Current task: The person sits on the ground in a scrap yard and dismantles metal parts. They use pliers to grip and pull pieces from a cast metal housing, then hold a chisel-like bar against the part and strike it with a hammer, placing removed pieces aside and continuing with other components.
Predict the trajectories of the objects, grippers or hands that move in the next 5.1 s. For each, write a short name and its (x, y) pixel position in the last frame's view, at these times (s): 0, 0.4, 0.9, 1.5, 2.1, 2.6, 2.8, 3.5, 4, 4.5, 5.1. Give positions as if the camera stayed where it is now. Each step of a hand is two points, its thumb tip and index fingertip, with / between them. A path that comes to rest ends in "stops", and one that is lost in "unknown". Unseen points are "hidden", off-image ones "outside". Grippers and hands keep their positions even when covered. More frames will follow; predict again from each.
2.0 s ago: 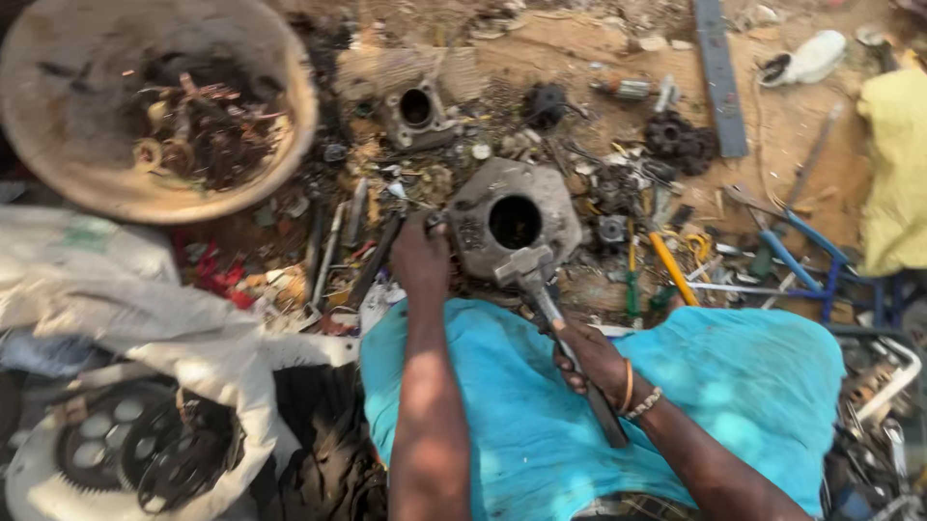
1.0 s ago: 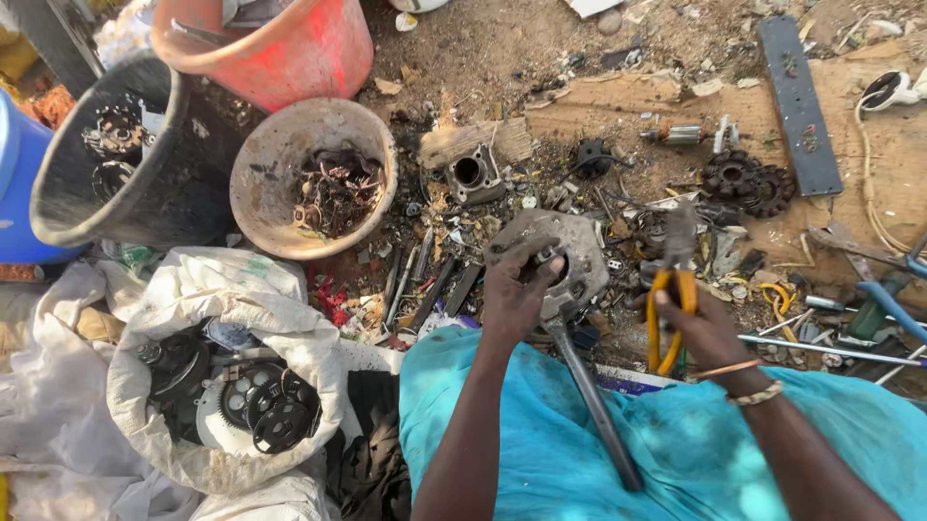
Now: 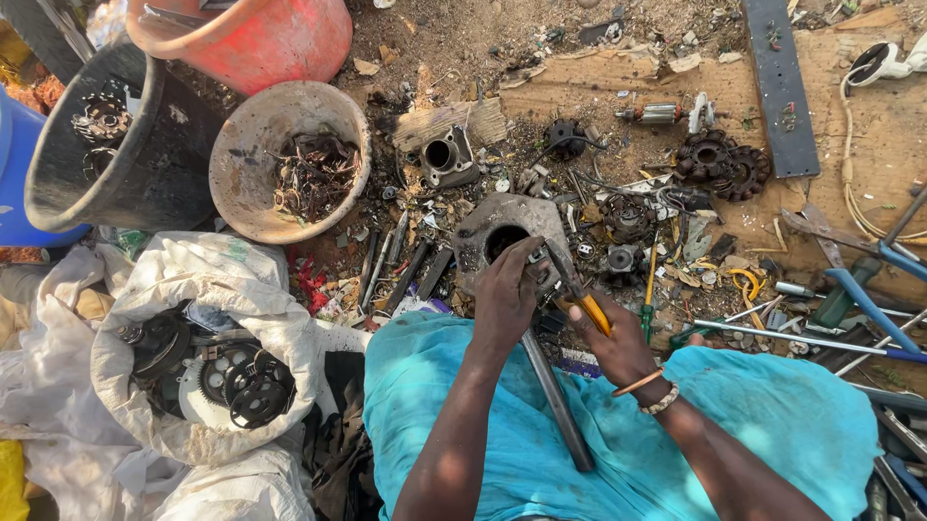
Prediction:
yellow-handled pliers: (582, 297) (586, 304) (577, 306) (569, 326) (613, 287) (702, 254) (697, 252) (660, 260) (650, 265) (635, 266) (633, 266)
screwdriver with green handle and yellow shaft: (649, 297) (649, 297) (649, 297) (649, 297) (649, 297) (632, 290) (596, 281) (548, 292) (541, 293) (529, 296) (526, 295)
small grey metal part: (539, 253) (547, 263) (537, 270) (521, 302) (555, 251) hidden hidden hidden hidden hidden hidden
left hand: (534, 268)/(536, 238) (550, 270)/(543, 248) (539, 276)/(529, 261) (522, 310)/(510, 306) (548, 277)/(520, 223) (635, 321)/(621, 297) (590, 310)/(585, 296) (533, 343)/(530, 305) (523, 347)/(520, 309) (523, 335)/(516, 304) (529, 318)/(517, 300)
right hand: (570, 312)/(571, 299) (567, 314)/(568, 306) (560, 315)/(572, 310) (563, 331)/(571, 314) (602, 281)/(617, 278) (665, 258)/(666, 283) (662, 257)/(664, 274) (637, 259)/(658, 280) (629, 259)/(654, 277) (620, 265)/(646, 269) (616, 266)/(645, 287)

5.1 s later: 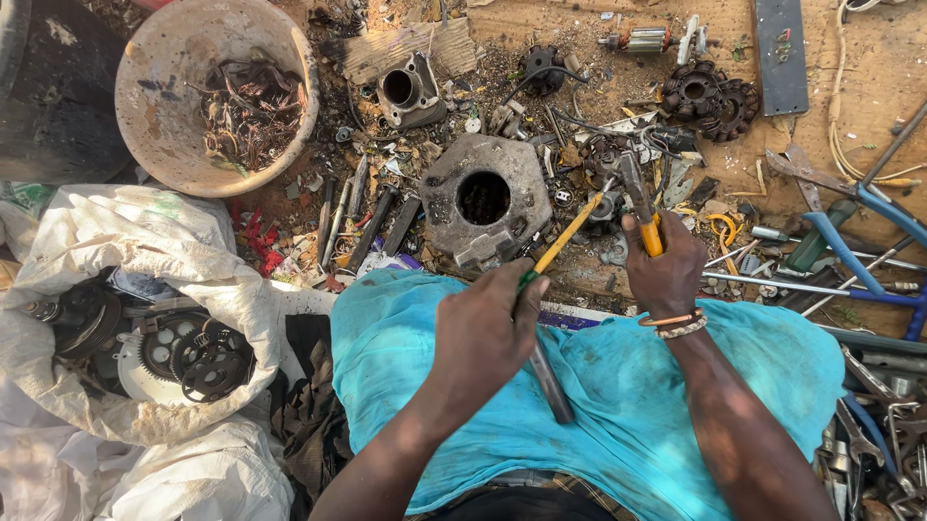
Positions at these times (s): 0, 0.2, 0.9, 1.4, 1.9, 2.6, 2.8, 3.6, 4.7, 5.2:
yellow-handled pliers: (645, 217) (634, 217) (615, 236) (615, 224) (658, 196) (635, 202) (629, 207) (659, 244) (627, 223) (623, 223)
screwdriver with green handle and yellow shaft: (546, 259) (537, 250) (434, 187) (483, 238) (593, 222) (576, 226) (566, 230) (518, 212) (447, 161) (451, 169)
small grey metal part: hidden hidden hidden hidden hidden hidden (484, 203) (494, 240) (561, 238) (557, 234)
left hand: (543, 281)/(527, 262) (528, 279)/(518, 254) (443, 206)/(418, 188) (467, 197)/(453, 230) (480, 198)/(488, 196) (475, 201)/(477, 190) (477, 212)/(481, 189) (465, 214)/(484, 222) (412, 136)/(408, 144) (511, 227)/(505, 210)
right hand: (622, 217)/(650, 238) (617, 222)/(647, 245) (581, 249)/(582, 252) (586, 233)/(581, 242) (605, 233)/(620, 214) (585, 242)/(600, 221) (577, 245)/(593, 225) (602, 242)/(618, 242) (574, 250)/(590, 237) (564, 248)/(586, 233)

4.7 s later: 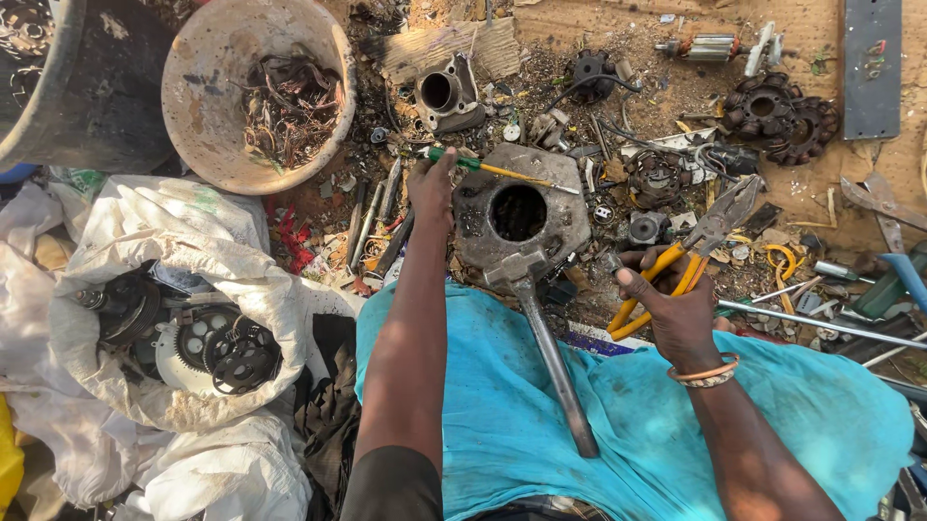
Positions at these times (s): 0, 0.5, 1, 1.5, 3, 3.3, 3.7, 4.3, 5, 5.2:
yellow-handled pliers: (690, 252) (686, 253) (687, 284) (685, 277) (659, 281) (651, 299) (637, 300) (635, 302) (626, 311) (625, 311)
screwdriver with green handle and yellow shaft: (490, 168) (493, 176) (493, 176) (493, 176) (624, 278) (599, 298) (579, 303) (585, 308) (571, 310) (567, 307)
small grey metal part: (611, 262) (607, 259) (600, 285) (469, 208) (480, 243) (482, 242) (470, 233) (480, 241) (480, 238) (486, 234)
left hand: (454, 140)/(448, 147) (557, 249)/(551, 229) (595, 299)/(594, 264) (487, 205)/(496, 219) (475, 256)/(482, 231) (465, 241)/(481, 227) (449, 230)/(470, 216) (463, 238)/(480, 230) (467, 243)/(483, 237) (472, 232)/(492, 240)
right hand: (625, 277)/(644, 264) (615, 275)/(641, 260) (630, 300)/(638, 298) (642, 289)/(646, 278) (626, 318)/(627, 286) (617, 348)/(609, 305) (608, 346)/(601, 309) (604, 345)/(602, 308) (585, 352)/(590, 322) (578, 353)/(587, 323)

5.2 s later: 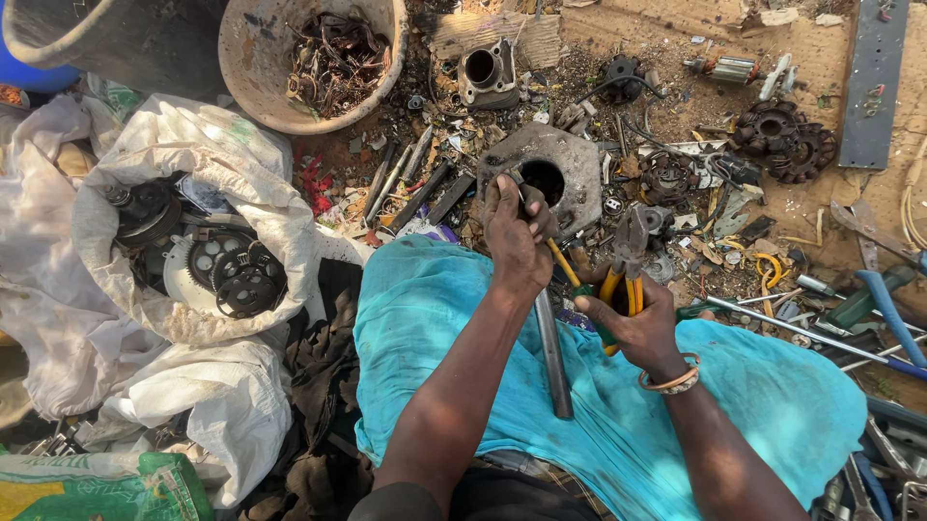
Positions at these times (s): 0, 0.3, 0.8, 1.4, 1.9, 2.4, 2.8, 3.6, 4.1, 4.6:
yellow-handled pliers: (627, 271) (623, 265) (538, 314) (515, 327) (506, 330) (511, 331) (531, 319) (562, 290) (650, 254) (592, 304)
screwdriver with green handle and yellow shaft: (571, 275) (523, 334) (438, 314) (416, 314) (411, 312) (408, 312) (468, 280) (501, 281) (492, 338) (439, 340)
small grey metal part: (514, 179) (527, 221) (501, 245) (480, 267) (473, 265) (472, 267) (495, 255) (545, 233) (554, 232) (530, 253)
left hand: (502, 175)/(519, 187) (526, 228)/(540, 219) (502, 259)/(498, 232) (483, 282)/(474, 255) (479, 277)/(469, 249) (478, 280)/(464, 255) (462, 285)/(465, 265) (490, 293)/(499, 305) (475, 340)/(471, 405) (431, 297)/(480, 286)
right hand: (579, 303)/(590, 280) (594, 280)/(594, 276) (526, 326)/(520, 319) (502, 344)/(504, 319) (498, 341)/(495, 325) (495, 339)/(497, 363) (490, 332)/(510, 355) (518, 288)/(535, 294) (650, 250)/(660, 223) (566, 301)/(591, 299)

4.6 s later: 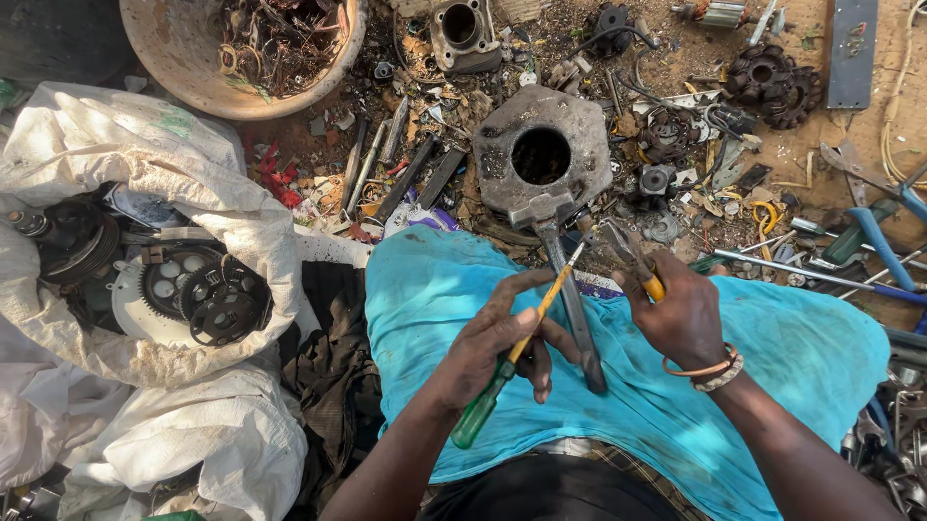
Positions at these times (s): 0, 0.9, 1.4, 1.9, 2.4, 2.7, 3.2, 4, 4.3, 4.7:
yellow-handled pliers: (646, 278) (559, 325) (571, 291) (587, 260) (609, 262) (621, 264) (610, 267) (596, 255) (610, 265) (652, 255)
screwdriver with green handle and yellow shaft: (521, 344) (426, 272) (470, 228) (515, 206) (529, 173) (522, 108) (475, 119) (528, 194) (489, 108) (578, 146)
small grey metal part: (591, 236) (510, 269) (530, 229) (551, 200) (582, 205) (582, 224) (556, 223) (566, 183) (565, 212) (577, 257)
left hand: (525, 305)/(551, 279) (497, 255)/(503, 256) (520, 217)/(517, 235) (550, 189)/(540, 199) (581, 177)/(574, 200) (574, 160)/(578, 208) (541, 171)/(552, 216) (565, 167)/(554, 186) (555, 155)/(561, 198) (595, 196)/(583, 241)
right hand: (618, 278)/(643, 272) (544, 350)/(556, 325) (567, 311)/(581, 277) (570, 272)/(584, 277) (584, 267)/(601, 264) (608, 265)/(622, 248) (597, 276)/(605, 246) (574, 263)/(577, 258) (600, 268)/(609, 242) (666, 259)/(661, 221)

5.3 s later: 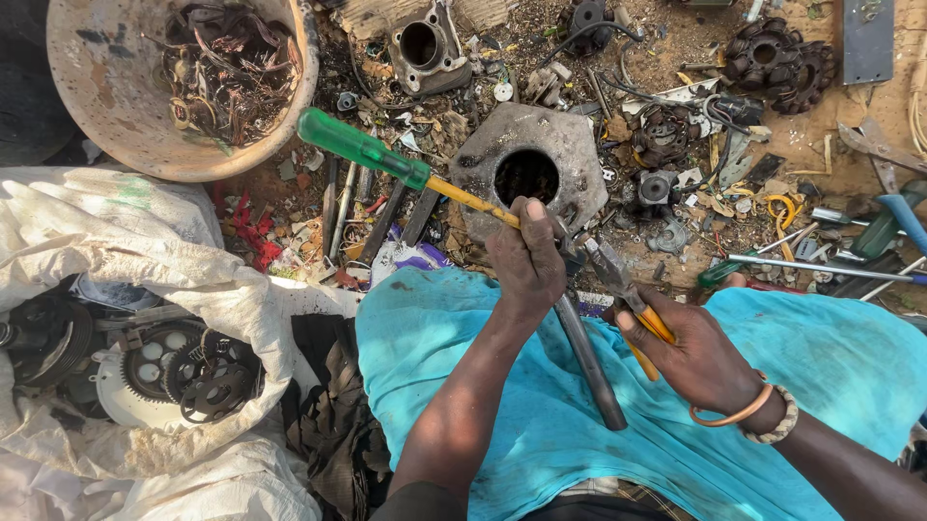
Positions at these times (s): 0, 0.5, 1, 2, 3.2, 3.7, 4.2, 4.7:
steel hammer: (575, 330) (575, 330) (575, 330) (575, 330) (625, 330) (643, 329) (601, 288) (614, 280)
yellow-handled pliers: (632, 301) (693, 216) (694, 226) stops
screwdriver with green handle and yellow shaft: (439, 185) (447, 164) (454, 147) (407, 174) stops
small grey metal part: (565, 239) (543, 239) (537, 256) (511, 245) (521, 204) (539, 229) stops
left hand: (536, 206)/(549, 224) (507, 198)/(534, 229) (516, 203)/(540, 241) (504, 256)/(508, 229) (527, 221)/(528, 195) (547, 243)/(546, 216) stops
right hand: (622, 319)/(629, 301) (671, 230)/(692, 200) (530, 281)/(542, 245) (544, 275)/(566, 240) (597, 330)/(606, 333) (630, 320)/(626, 319) (581, 308)/(607, 265) (592, 307)/(616, 264)

